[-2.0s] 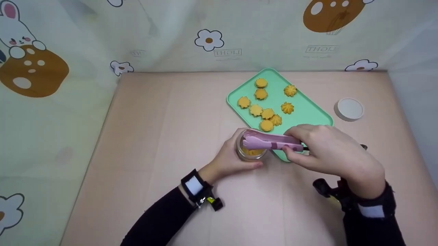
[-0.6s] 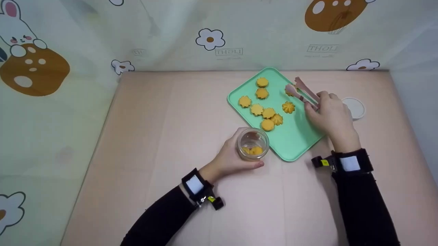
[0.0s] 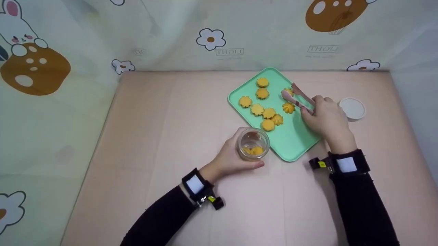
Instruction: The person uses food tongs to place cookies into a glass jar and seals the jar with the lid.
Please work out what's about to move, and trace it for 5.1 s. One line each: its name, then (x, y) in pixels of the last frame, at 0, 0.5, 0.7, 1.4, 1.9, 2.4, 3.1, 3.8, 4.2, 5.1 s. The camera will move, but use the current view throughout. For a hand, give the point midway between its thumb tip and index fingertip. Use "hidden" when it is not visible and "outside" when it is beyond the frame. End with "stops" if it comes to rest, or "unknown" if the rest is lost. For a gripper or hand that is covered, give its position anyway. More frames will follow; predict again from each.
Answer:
pink food tongs: (302, 100) (301, 100) (301, 100) (301, 98) (302, 97) (300, 94) (291, 131) (283, 143) (284, 144) (289, 113)
yellow flower-shaped cookie: (288, 92) (288, 92) (288, 92) (285, 92) (285, 92) (277, 87) (255, 127) (252, 142) stops
right hand: (305, 107) (304, 108) (305, 107) (306, 107) (306, 106) (305, 105) (298, 142) (290, 151) (290, 152) (296, 122)

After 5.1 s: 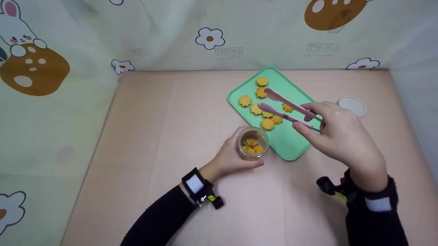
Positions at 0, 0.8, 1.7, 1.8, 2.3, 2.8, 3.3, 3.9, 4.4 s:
pink food tongs: (288, 111) (275, 98) (274, 101) (274, 101) (278, 102) (280, 102) (281, 99) (288, 115) (285, 135)
yellow flower-shaped cookie: (261, 92) (261, 92) (261, 92) (261, 92) (267, 93) (268, 93) (265, 88) (263, 101) (259, 125)
right hand: (295, 121) (280, 104) (278, 107) (277, 107) (282, 108) (284, 109) (284, 106) (293, 125) (292, 145)

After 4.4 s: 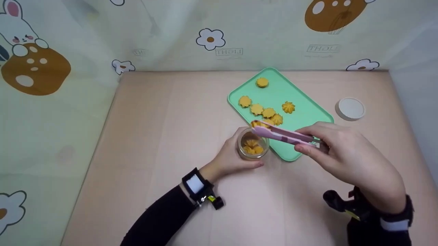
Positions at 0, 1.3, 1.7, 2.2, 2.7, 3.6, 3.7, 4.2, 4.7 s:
pink food tongs: (285, 136) (274, 146) (274, 147) (283, 131) (303, 102) (302, 110) stops
yellow flower-shaped cookie: (259, 126) (253, 142) (252, 148) hidden hidden hidden hidden hidden hidden
right hand: (292, 145) (280, 155) (279, 155) (290, 141) (310, 113) (307, 118) stops

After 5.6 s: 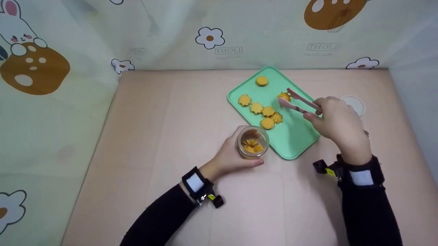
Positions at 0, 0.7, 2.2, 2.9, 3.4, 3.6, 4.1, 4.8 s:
pink food tongs: (301, 105) (287, 126) (281, 138) (286, 109) (285, 111) (284, 112) stops
yellow flower-shaped cookie: (284, 98) (257, 119) (248, 143) stops
right hand: (306, 115) (295, 136) (286, 145) (296, 114) (292, 115) (290, 116) (288, 119) (287, 120)

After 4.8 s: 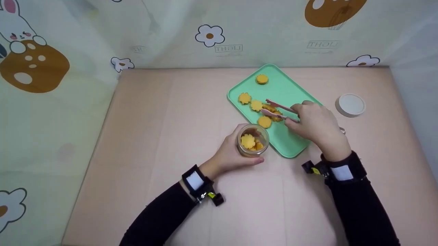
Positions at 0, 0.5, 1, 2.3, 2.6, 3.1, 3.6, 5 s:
pink food tongs: (283, 112) (284, 111) (281, 102) (275, 141) (272, 142) (273, 142) (274, 141) (301, 115)
yellow flower-shaped cookie: (269, 108) (271, 105) (264, 94) (251, 139) stops
right hand: (287, 118) (291, 119) (290, 108) (286, 146) (284, 148) (284, 147) (285, 147) (310, 124)

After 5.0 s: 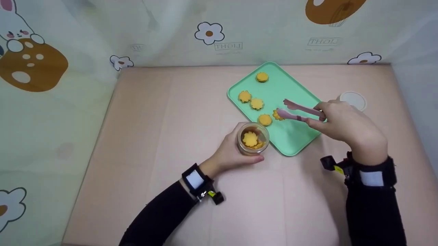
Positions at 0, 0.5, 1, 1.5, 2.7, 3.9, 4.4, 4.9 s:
pink food tongs: (302, 113) (299, 116) (296, 117) (296, 117) (291, 116) (295, 113) stops
yellow flower-shaped cookie: (279, 114) (279, 114) (279, 114) (279, 114) (272, 113) (274, 111) (279, 110) (272, 107)
right hand: (311, 122) (307, 123) (303, 123) (304, 123) (298, 121) (303, 120) (305, 119) (307, 121)

